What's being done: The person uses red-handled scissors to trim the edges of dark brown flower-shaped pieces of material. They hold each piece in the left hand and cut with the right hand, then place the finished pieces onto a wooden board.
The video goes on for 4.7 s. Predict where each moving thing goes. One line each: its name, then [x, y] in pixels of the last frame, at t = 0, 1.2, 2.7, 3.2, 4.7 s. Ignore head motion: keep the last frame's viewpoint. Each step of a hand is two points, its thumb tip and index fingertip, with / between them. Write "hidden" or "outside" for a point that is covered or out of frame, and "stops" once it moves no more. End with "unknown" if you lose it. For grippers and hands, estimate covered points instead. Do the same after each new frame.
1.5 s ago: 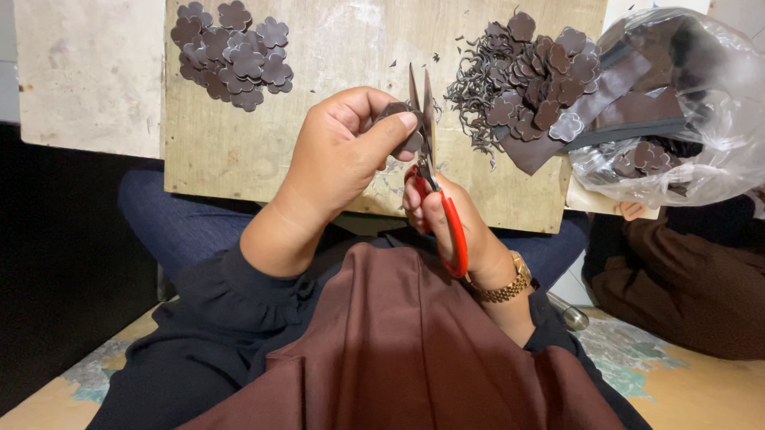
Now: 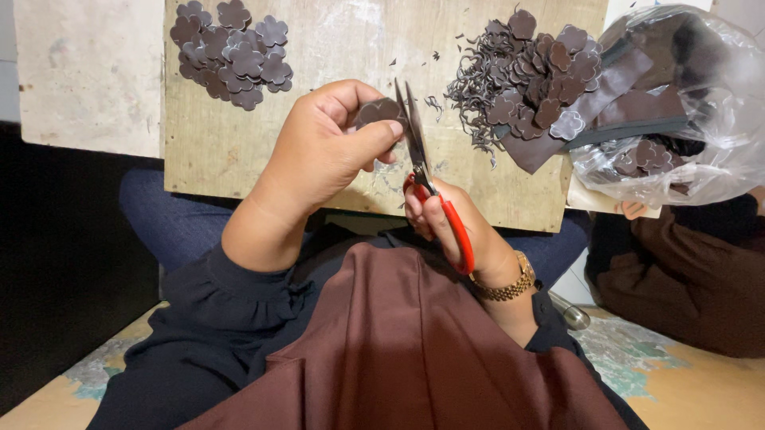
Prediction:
dark brown flower-shaped piece: [380, 121] [391, 117] [408, 106] [410, 107] [401, 121]
left hand: [395, 127]/[392, 121] [395, 125]/[394, 123] [410, 121]/[407, 131] [413, 122]/[409, 134] [402, 136]/[401, 144]
right hand: [431, 197]/[415, 217] [426, 197]/[403, 197] [436, 196]/[413, 203] [436, 214]/[400, 204] [436, 216]/[396, 197]

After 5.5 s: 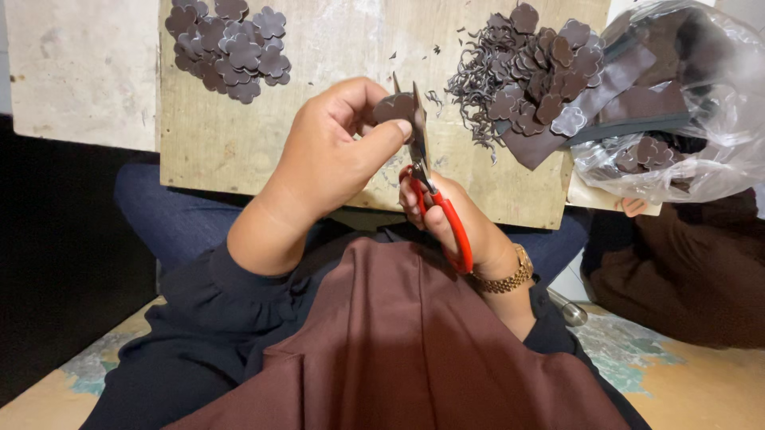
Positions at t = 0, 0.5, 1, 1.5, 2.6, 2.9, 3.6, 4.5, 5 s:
dark brown flower-shaped piece: [398, 116] [407, 121] [409, 123] [403, 123] [418, 136] [421, 140] [421, 137] [415, 129] [396, 125]
left hand: [404, 125]/[401, 124] [410, 132]/[406, 130] [411, 130]/[412, 131] [413, 133]/[410, 129] [419, 125]/[419, 130] [417, 130]/[424, 134] [418, 128]/[423, 128] [411, 122]/[412, 123] [400, 119]/[397, 120]
right hand: [436, 217]/[407, 204] [439, 220]/[396, 196] [446, 219]/[400, 195] [445, 212]/[396, 187] [442, 219]/[402, 187] [459, 224]/[398, 183] [450, 210]/[402, 180] [438, 195]/[411, 201] [430, 195]/[412, 208]

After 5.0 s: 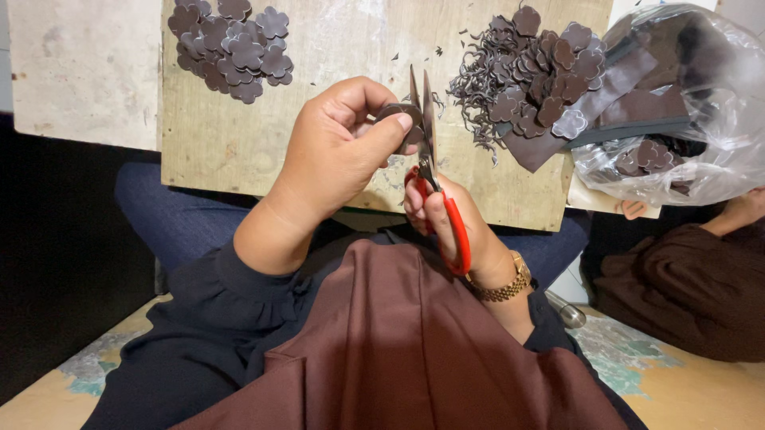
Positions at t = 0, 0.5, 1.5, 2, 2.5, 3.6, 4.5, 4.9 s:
red-handled scissors: [429, 171] [428, 173] [477, 140] [473, 140] [477, 138] [474, 165] [459, 160] [459, 161]
dark brown flower-shaped piece: [399, 125] [406, 131] hidden hidden hidden [449, 89] stops
left hand: [403, 120]/[400, 121] [406, 120]/[402, 126] [440, 268]/[437, 256] unknown
right hand: [433, 195]/[414, 209] [438, 200]/[402, 191] [478, 165]/[446, 180] [467, 159]/[447, 170] [472, 156]/[451, 167] [480, 213]/[433, 159] [471, 194]/[421, 164] [469, 191]/[424, 187]

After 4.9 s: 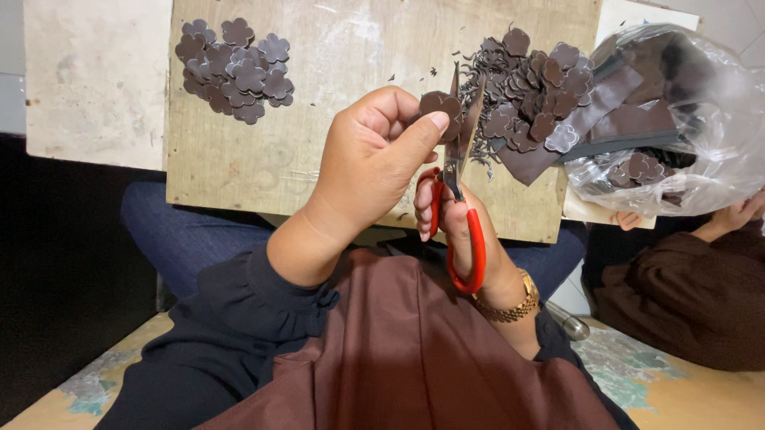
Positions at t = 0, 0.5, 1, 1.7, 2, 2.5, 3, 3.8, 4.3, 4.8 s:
dark brown flower-shaped piece: [441, 116] [438, 119] [447, 107] [445, 115] [440, 114] [438, 115] [438, 124] [438, 127] stops
left hand: [438, 119]/[434, 129] [439, 120]/[434, 128] [446, 121]/[449, 128] [444, 128]/[446, 136] [438, 125]/[446, 132] [437, 124]/[444, 130] [438, 133]/[436, 147] [437, 137]/[433, 153] [440, 136]/[436, 150] [441, 139]/[441, 137]
right hand: [462, 207]/[420, 202] [468, 209]/[432, 214] [468, 204]/[431, 205] [467, 204]/[429, 207] [463, 203]/[435, 213] [464, 206]/[436, 216] [468, 212]/[427, 214] [460, 215]/[424, 211] [467, 206]/[428, 208] [463, 219]/[419, 194]

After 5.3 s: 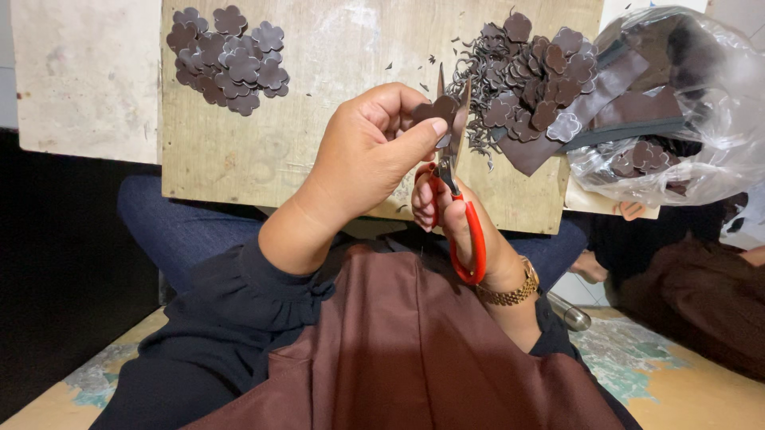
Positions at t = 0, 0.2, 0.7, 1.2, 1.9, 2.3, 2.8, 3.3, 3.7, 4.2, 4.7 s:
red-handled scissors: [446, 172] [453, 176] [458, 176] [454, 173] [454, 170] [455, 168] [451, 168] [446, 169] [444, 168] [450, 163] [473, 172]
dark brown flower-shaped piece: [436, 121] [447, 128] [447, 127] [443, 129] [446, 130] [448, 127] [436, 123] [423, 117] [419, 114] [433, 98] [452, 77]
left hand: [439, 126]/[438, 123] [445, 133]/[442, 135] [443, 130]/[446, 130] [442, 134]/[442, 133] [444, 128]/[442, 129] [445, 127]/[443, 130] [434, 122]/[437, 121] [423, 115]/[424, 117] [420, 113]/[418, 116] [428, 104]/[429, 107] [443, 83]/[442, 81]
right hand: [462, 203]/[420, 199] [465, 216]/[412, 190] [472, 210]/[417, 199] [467, 199]/[418, 189] [463, 196]/[420, 195] [459, 189]/[427, 199] [458, 192]/[431, 204] [450, 193]/[431, 206] [448, 192]/[431, 207] [450, 188]/[433, 200] [470, 204]/[446, 206]

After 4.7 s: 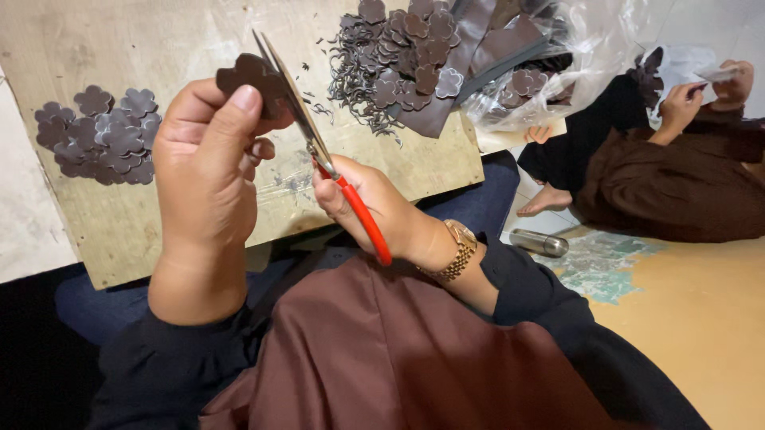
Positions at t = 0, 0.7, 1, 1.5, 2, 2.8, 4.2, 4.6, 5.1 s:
red-handled scissors: [324, 160] [316, 179] [302, 184] [295, 185] [295, 185] [290, 189] [293, 190] [288, 195] [288, 195]
dark brown flower-shaped piece: [253, 87] [263, 116] [246, 124] [241, 135] [236, 135] [228, 131] [235, 132] [247, 140] [241, 142]
left hand: [244, 95]/[248, 94] [258, 120]/[271, 140] [242, 130]/[263, 138] [239, 144]/[254, 152] [234, 138]/[251, 143] [222, 136]/[239, 136] [233, 142]/[246, 153] [245, 148]/[250, 165] [241, 149]/[247, 167]
right hand: [322, 190]/[323, 198] [323, 205]/[315, 222] [312, 206]/[298, 229] [302, 208]/[293, 225] [302, 210]/[302, 227] [296, 217]/[302, 233] [300, 214]/[301, 225] [299, 223]/[286, 223] [298, 221]/[297, 228]

